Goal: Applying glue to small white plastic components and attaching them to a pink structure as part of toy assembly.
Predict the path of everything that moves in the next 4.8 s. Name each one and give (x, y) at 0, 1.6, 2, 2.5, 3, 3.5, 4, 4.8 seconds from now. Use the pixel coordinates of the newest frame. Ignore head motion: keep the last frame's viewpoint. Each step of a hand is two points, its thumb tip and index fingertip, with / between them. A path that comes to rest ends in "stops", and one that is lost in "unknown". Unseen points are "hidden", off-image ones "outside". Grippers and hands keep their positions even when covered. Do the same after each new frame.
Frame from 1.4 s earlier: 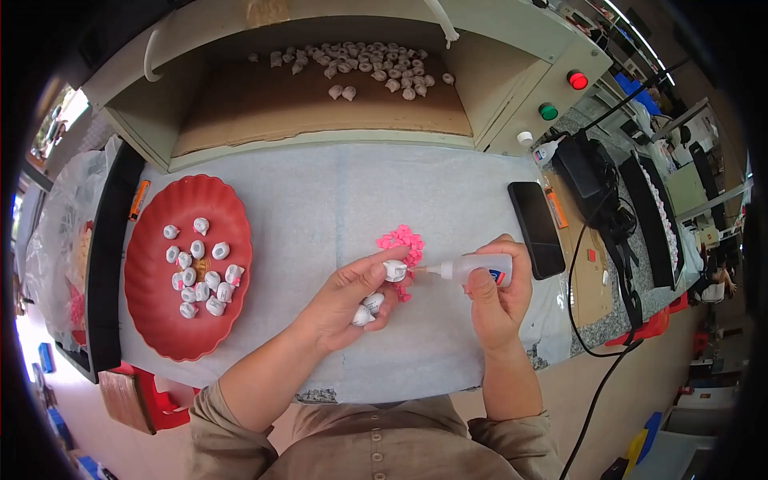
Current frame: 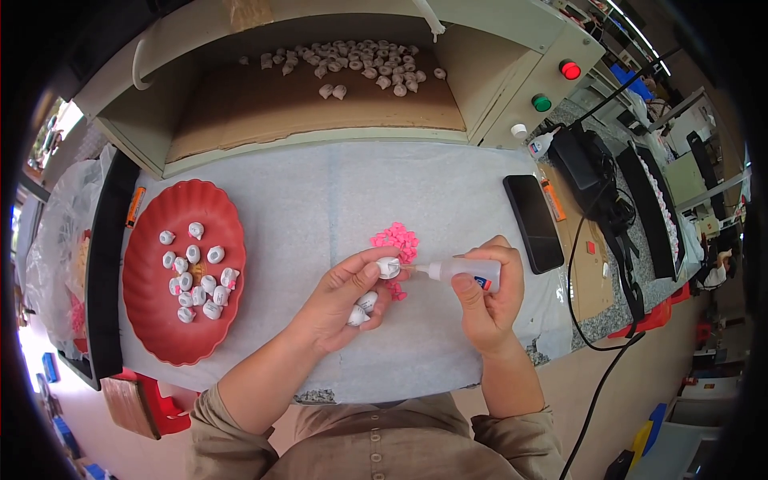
clear glue bottle with needle tip: (463, 272) (469, 268) (483, 257) (499, 243) (441, 271) (454, 271) (439, 269) (450, 266)
white plastic toy head: (388, 268) (387, 268) (386, 268) (379, 262) (348, 225) (379, 245) (359, 233) (374, 245)
white plastic toy head: (367, 301) (367, 301) (366, 300) (362, 296) (337, 262) (361, 281) (348, 272) (357, 282)
white plastic toy head: (356, 316) (357, 315) (356, 315) (353, 312) (332, 279) (354, 297) (344, 288) (352, 298)
left hand: (374, 263)/(397, 250) (374, 261)/(398, 249) (372, 261)/(396, 250) (364, 257)/(388, 246) (333, 224)/(353, 217) (360, 240)/(384, 234) (343, 229)/(364, 222) (360, 242)/(382, 233)

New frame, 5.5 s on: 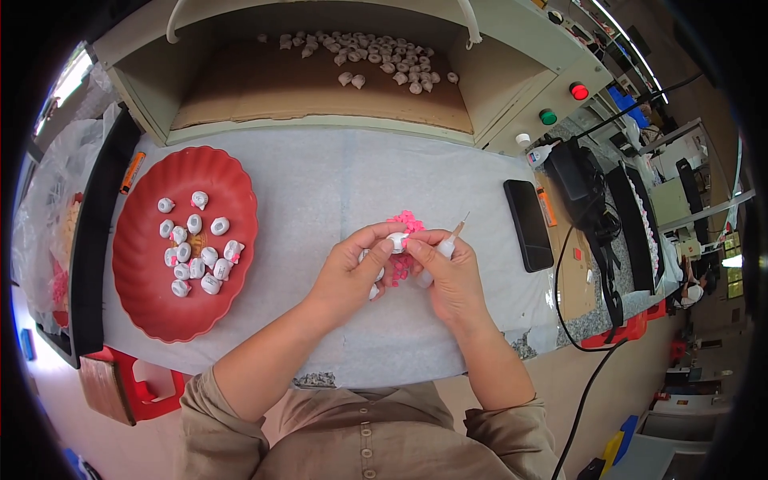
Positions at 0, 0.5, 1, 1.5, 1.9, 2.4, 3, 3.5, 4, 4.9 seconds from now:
clear glue bottle with needle tip: (440, 254) (440, 251) (436, 254) (431, 260) (425, 261) (422, 258) (429, 255) (439, 259) (440, 243) (449, 227)
white plastic toy head: (397, 242) (395, 244) (393, 248) (377, 249) (370, 247) (368, 245) (377, 244) (236, 202) (216, 191) (216, 191)
white plastic toy head: (378, 274) hidden hidden hidden hidden hidden hidden hidden (340, 254) (376, 219)
white plastic toy head: (372, 292) hidden hidden hidden hidden hidden hidden hidden (333, 276) (365, 247)
left hand: (392, 240)/(405, 231) (389, 244)/(404, 231) (389, 247)/(406, 235) (389, 246)/(400, 241) (385, 243)/(394, 242) (384, 240)/(394, 241) (387, 240)/(397, 239) (255, 201)/(252, 196) (346, 208)/(359, 226) (359, 200)/(386, 204)
right hand: (415, 244)/(413, 237) (411, 245)/(409, 237) (406, 250)/(404, 243) (400, 256)/(395, 250) (394, 254)/(388, 251) (394, 252)/(388, 249) (398, 251)/(393, 247) (413, 244)/(411, 246) (421, 232)/(418, 231) (455, 216)/(440, 206)

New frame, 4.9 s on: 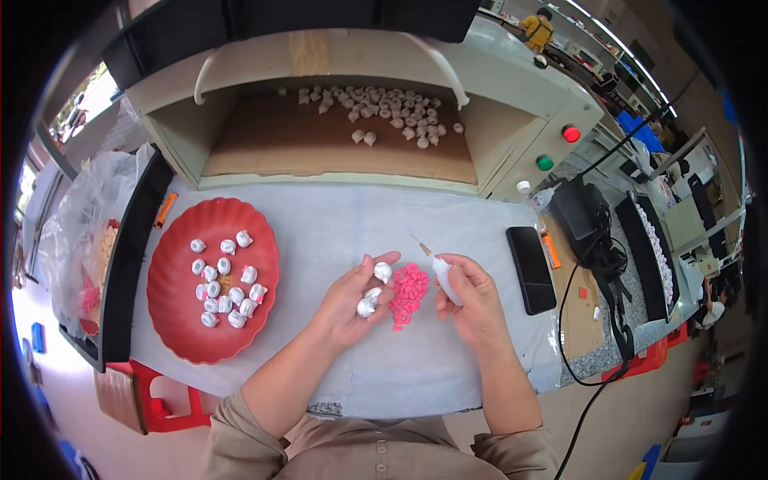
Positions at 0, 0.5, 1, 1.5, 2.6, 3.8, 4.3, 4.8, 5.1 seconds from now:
clear glue bottle with needle tip: (446, 278) (472, 273) (482, 286) (467, 296) stops
white plastic toy head: (383, 271) (394, 279) (399, 284) stops
white plastic toy head: (372, 296) (377, 307) (380, 310) stops
white plastic toy head: (365, 308) (369, 320) (370, 323) (375, 325) stops
left hand: (367, 255)/(392, 257) (383, 266)/(403, 273) (391, 276)/(403, 274) (395, 281)/(411, 277) (399, 283)/(411, 281) (401, 284)/(407, 279) stops
right hand: (451, 268)/(439, 259) (471, 273)/(474, 260) (480, 285)/(486, 270) (456, 297)/(471, 282) (449, 301)/(468, 284) (454, 298)/(471, 285) stops

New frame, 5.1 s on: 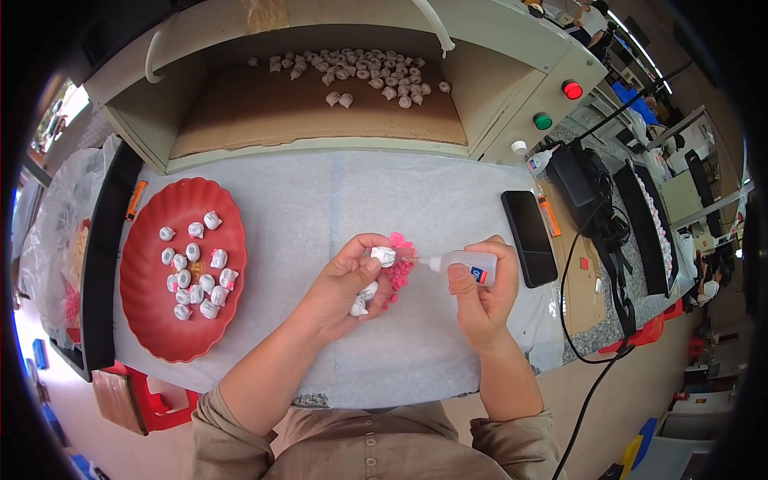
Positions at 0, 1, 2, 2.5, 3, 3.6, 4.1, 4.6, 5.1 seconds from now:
clear glue bottle with needle tip: (464, 266) (461, 270) (423, 292) (444, 263) (444, 265) (431, 271) (438, 273) stops
white plastic toy head: (383, 257) (386, 258) (345, 213) (394, 254) (400, 266) (389, 262) (391, 259) (393, 257) (301, 258)
white plastic toy head: (368, 290) (371, 293) (340, 255) (373, 290) hidden hidden hidden hidden hidden
white plastic toy head: (359, 306) (362, 309) (336, 270) (367, 306) hidden hidden hidden hidden hidden
left hand: (381, 256)/(389, 249) (385, 258)/(391, 251) (333, 214)/(347, 207) (390, 257)/(397, 247) (396, 273)/(411, 258) (392, 267)/(405, 253) (398, 263)/(408, 259) (400, 261)/(408, 253) (216, 228)/(213, 220)
right hand: (451, 267)/(468, 251) (446, 270)/(464, 254) (405, 298)/(404, 288) (413, 268)/(416, 263) (413, 270)/(420, 263) (405, 268)/(403, 264) (410, 268)/(409, 265) (410, 264)/(410, 261) (420, 259)/(419, 256)

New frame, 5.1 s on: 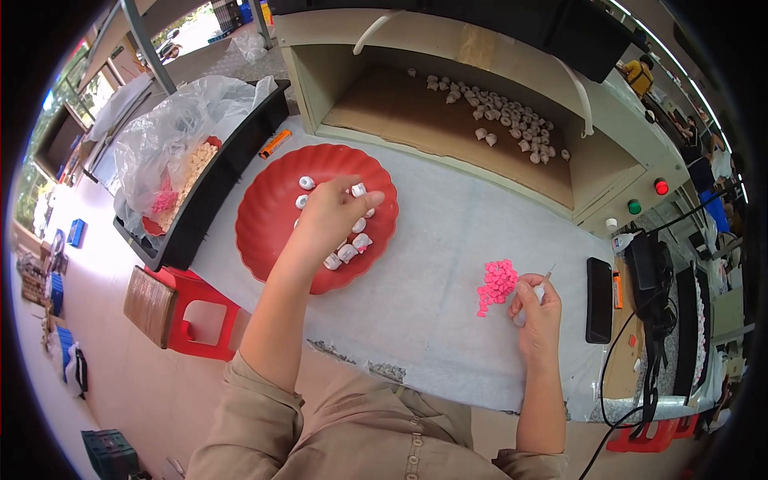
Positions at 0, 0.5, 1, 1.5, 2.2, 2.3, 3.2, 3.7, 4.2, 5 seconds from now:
clear glue bottle with needle tip: (533, 299) (544, 287) (564, 295) (552, 304) (549, 307) (549, 308) (544, 313) (552, 305) (551, 297) (548, 287)
white plastic toy head: (432, 249) (357, 222) stops
white plastic toy head: hidden (482, 259) (492, 273) (495, 277) (496, 279) (497, 279) (496, 276) (498, 279) (497, 278) (481, 248)
white plastic toy head: hidden (459, 280) (465, 296) (471, 296) (470, 298) (471, 298) (469, 298) (471, 299) (471, 299) (458, 275)
left hand: (377, 195)/(368, 188) (479, 237)/(486, 252) (485, 256)/(499, 272) (491, 264)/(498, 272) (493, 268)/(499, 272) (494, 268)/(499, 272) (491, 267)/(495, 270) (493, 269)/(500, 271) (494, 269)/(499, 271) (476, 239)/(482, 243)
right hand: (522, 283)/(521, 282) (548, 282)/(545, 269) (556, 294)/(566, 281) (544, 302)/(556, 294) (540, 304)/(554, 295) (540, 305)/(554, 296) (523, 311)/(553, 300) (545, 302)/(556, 294) unknown

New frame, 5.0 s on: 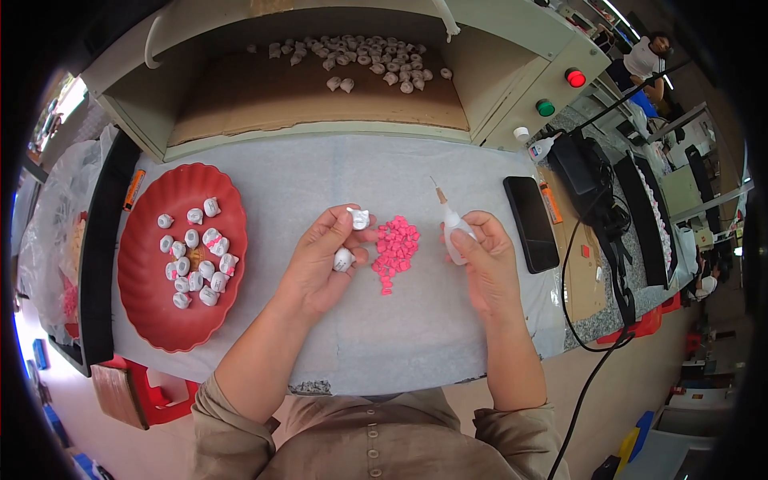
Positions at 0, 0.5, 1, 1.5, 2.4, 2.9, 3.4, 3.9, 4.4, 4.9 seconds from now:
clear glue bottle with needle tip: (458, 235) (432, 272) (460, 248) (442, 255) (436, 258) (442, 255) (436, 262) (437, 260) stops
white plastic toy head: (359, 218) (338, 201) (369, 222) (394, 248) (390, 248) (393, 246) (388, 252) (388, 253) (393, 254) (383, 248)
white plastic toy head: (343, 259) (330, 242) (351, 261) (379, 287) (383, 289) (381, 289) (376, 290) (376, 292) (377, 290) (361, 283)
tiny pink plastic bow: hidden hidden (424, 245) (406, 249) (403, 248) (401, 248) (400, 250) (400, 252) (398, 253) (382, 243)
left hand: (348, 210)/(360, 211) (323, 196)/(337, 195) (357, 215)/(368, 215) (396, 250)/(402, 238) (396, 250)/(403, 239) (393, 250)/(406, 239) (392, 251)/(402, 247) (392, 253)/(401, 248) (388, 246)/(402, 247) (370, 229)/(391, 239)
right hand: (459, 232)/(470, 221) (413, 275)/(410, 261) (428, 246)/(427, 245) (416, 248)/(411, 246) (410, 250)/(403, 252) (413, 247)/(406, 247) (405, 255)/(401, 253) (406, 262)/(404, 255) (405, 258)/(403, 253) (408, 252)/(403, 249)

